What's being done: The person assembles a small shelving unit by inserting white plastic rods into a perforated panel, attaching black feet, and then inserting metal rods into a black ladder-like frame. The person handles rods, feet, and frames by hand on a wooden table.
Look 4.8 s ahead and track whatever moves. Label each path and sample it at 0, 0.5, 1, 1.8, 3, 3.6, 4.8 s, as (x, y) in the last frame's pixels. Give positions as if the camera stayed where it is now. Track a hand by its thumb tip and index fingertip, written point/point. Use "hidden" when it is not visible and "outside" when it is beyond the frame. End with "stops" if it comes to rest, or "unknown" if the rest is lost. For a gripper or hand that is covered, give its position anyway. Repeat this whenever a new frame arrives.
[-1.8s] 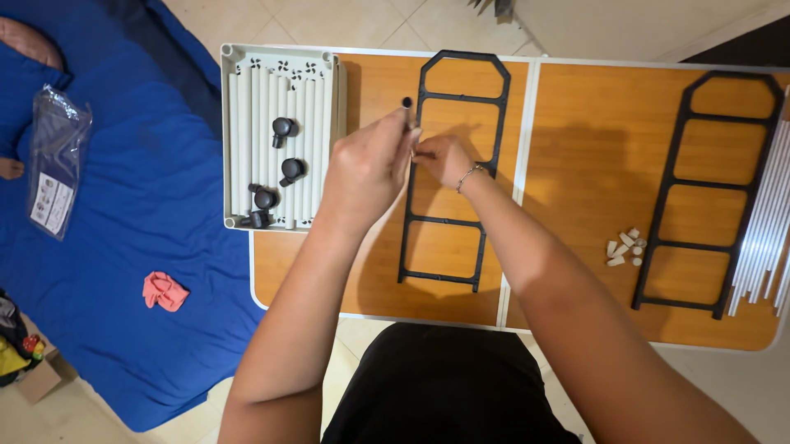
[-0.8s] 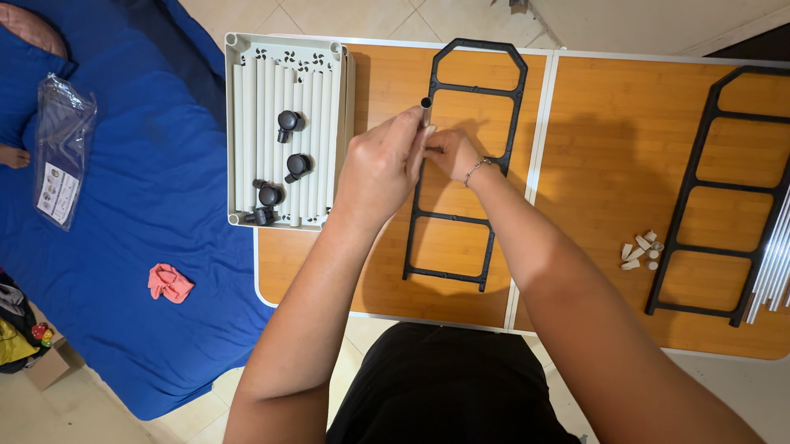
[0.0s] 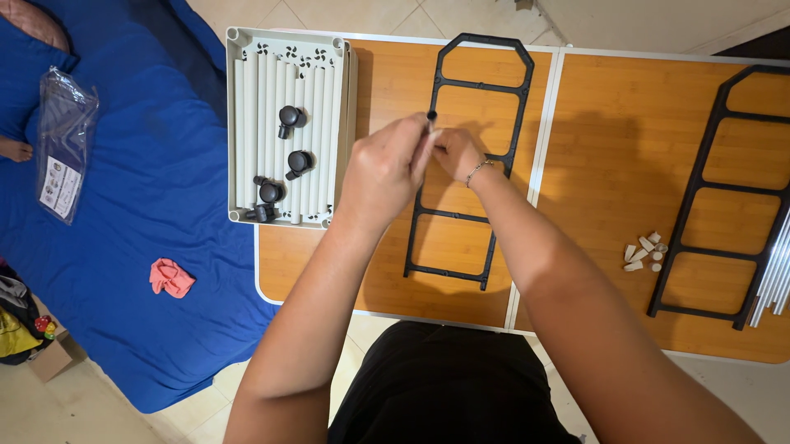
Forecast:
silver metal rod: (430, 128) (432, 137) (436, 132) (458, 126) stops
silver metal rod: hidden hidden hidden hidden outside outside (597, 163)
left hand: (436, 130)/(425, 120) (434, 139)/(430, 126) (437, 135)/(431, 123) (483, 199)/(475, 192) outside outside (548, 100)/(542, 64)
right hand: (432, 148)/(429, 145) (436, 150)/(430, 148) (431, 150)/(426, 145) (658, 237)/(669, 233) (784, 304)/(789, 302) outside (674, 218)/(677, 214)

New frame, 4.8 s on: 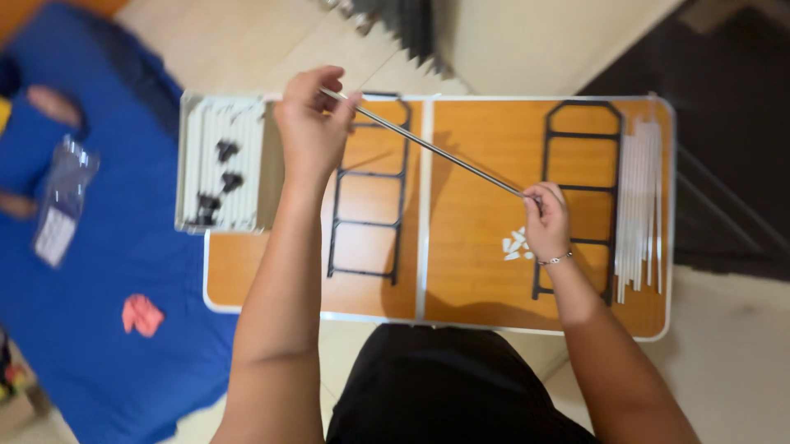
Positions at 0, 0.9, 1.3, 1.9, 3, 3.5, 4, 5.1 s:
silver metal rod: (432, 148) (328, 191) (323, 193) (320, 203) (322, 206) stops
left hand: (359, 95)/(345, 72) (323, 186)/(313, 181) (316, 194)/(311, 178) (312, 200)/(306, 185) (311, 204)/(306, 186) (311, 203)/(308, 185) (313, 205)/(310, 187) (317, 207)/(312, 189)
right hand: (526, 199)/(525, 195) (380, 216)/(377, 212) (362, 220)/(358, 216) (363, 230)/(358, 223) (372, 226)/(365, 220) (370, 224)/(364, 220) (370, 225)/(365, 221) (368, 231)/(367, 220)

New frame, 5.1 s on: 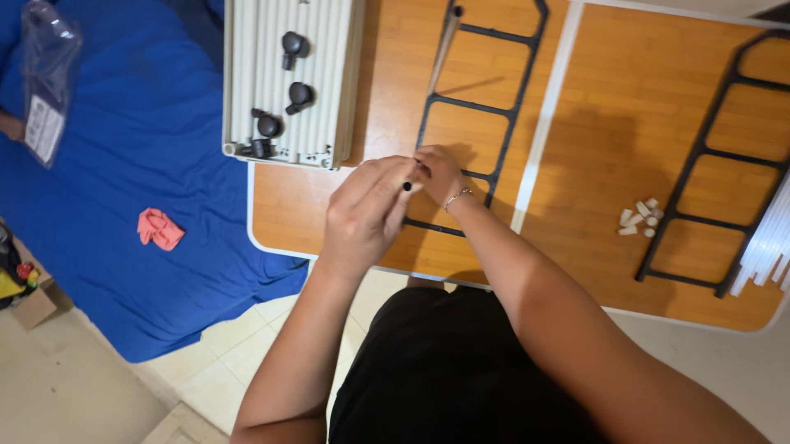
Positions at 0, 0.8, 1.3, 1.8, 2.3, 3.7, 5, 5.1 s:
silver metal rod: (410, 180) (436, 197) stops
silver metal rod: hidden hidden hidden outside outside outside (480, 214) (484, 212)
left hand: (408, 184)/(410, 163) (587, 230)/(586, 220) outside outside outside outside (523, 242)/(539, 229) (514, 240)/(537, 224)
right hand: (416, 170)/(417, 156) (655, 221)/(662, 209) outside (779, 292)/(786, 290) (780, 302)/(789, 298) outside (469, 187)/(466, 181) (468, 185)/(465, 180)

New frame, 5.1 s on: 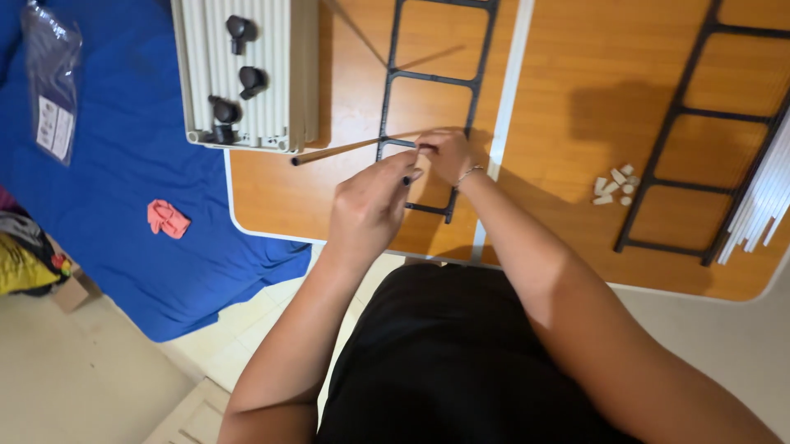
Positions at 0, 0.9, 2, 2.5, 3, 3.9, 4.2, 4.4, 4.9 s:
silver metal rod: (413, 165) (418, 169) (419, 173) (421, 175) (429, 173) (425, 179) (422, 173) (404, 169) (397, 134)
left hand: (403, 178)/(412, 157) (406, 171)/(411, 151) (407, 178)/(415, 157) (409, 179)/(417, 157) (421, 175)/(431, 152) (415, 180)/(425, 161) (416, 177)/(420, 158) (406, 173)/(405, 164) (498, 204)/(498, 199)
right hand: (420, 148)/(416, 143) (430, 155)/(422, 151) (428, 159)/(426, 139) (430, 156)/(427, 145) (427, 159)/(427, 149) (433, 158)/(427, 154) (435, 162)/(431, 158) (426, 170)/(428, 148) (631, 178)/(641, 168)

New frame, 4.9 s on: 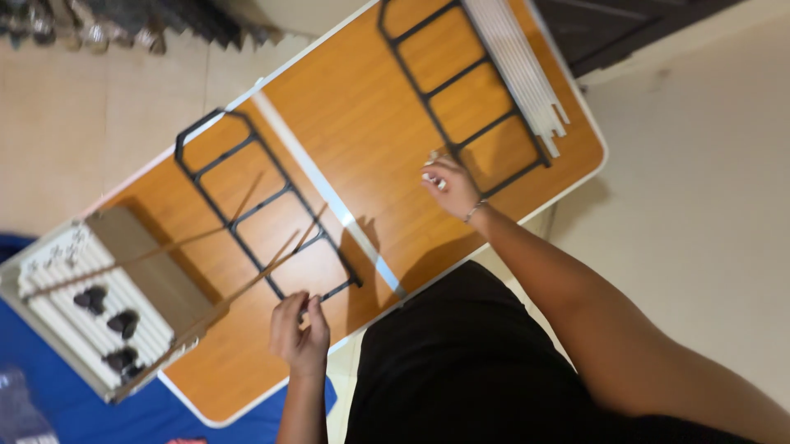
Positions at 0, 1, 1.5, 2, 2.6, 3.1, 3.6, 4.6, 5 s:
silver metal rod: hidden (492, 68) (503, 64) (503, 69) (489, 55) (359, 83) (290, 250) (316, 257) (321, 258)
left hand: (312, 294)/(303, 294) (448, 7)/outside outside outside outside (298, 29)/(275, 7) (223, 298)/(199, 299) (261, 293)/(248, 275) (267, 294)/(255, 278)
right hand: (422, 183)/(421, 173) (555, 140)/(561, 133) (562, 141)/(566, 137) (566, 140)/(568, 135) (561, 144)/(563, 142) (434, 146)/(435, 139) (331, 230)/(331, 227) (331, 235)/(326, 231) (333, 234)/(326, 230)

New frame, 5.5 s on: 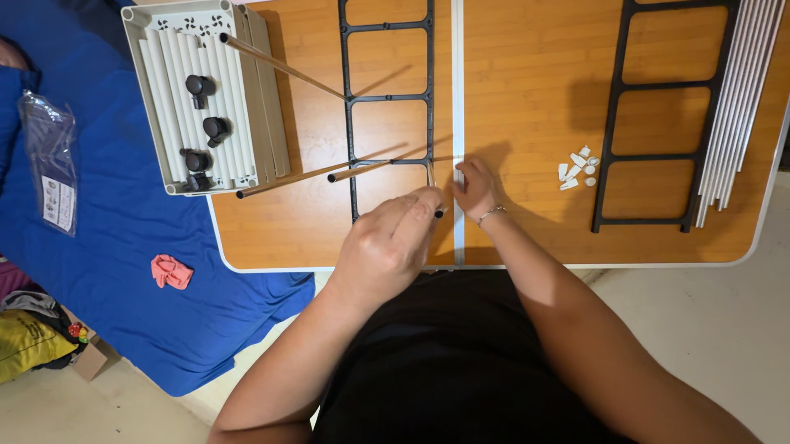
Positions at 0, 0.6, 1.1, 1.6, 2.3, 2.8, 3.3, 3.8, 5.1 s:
left hand: (424, 211)/(435, 194) (423, 217)/(431, 193) (410, 214)/(427, 195) (415, 219)/(431, 192) (413, 203)/(401, 176) (485, 237)/(483, 228) (753, 40)/(757, 27) outside outside
right hand: (454, 183)/(456, 169) (459, 167)/(460, 131) (436, 191)/(448, 147) (438, 193)/(450, 148) (473, 198)/(475, 157) (571, 183)/(584, 165) (714, 189)/(726, 185) stops

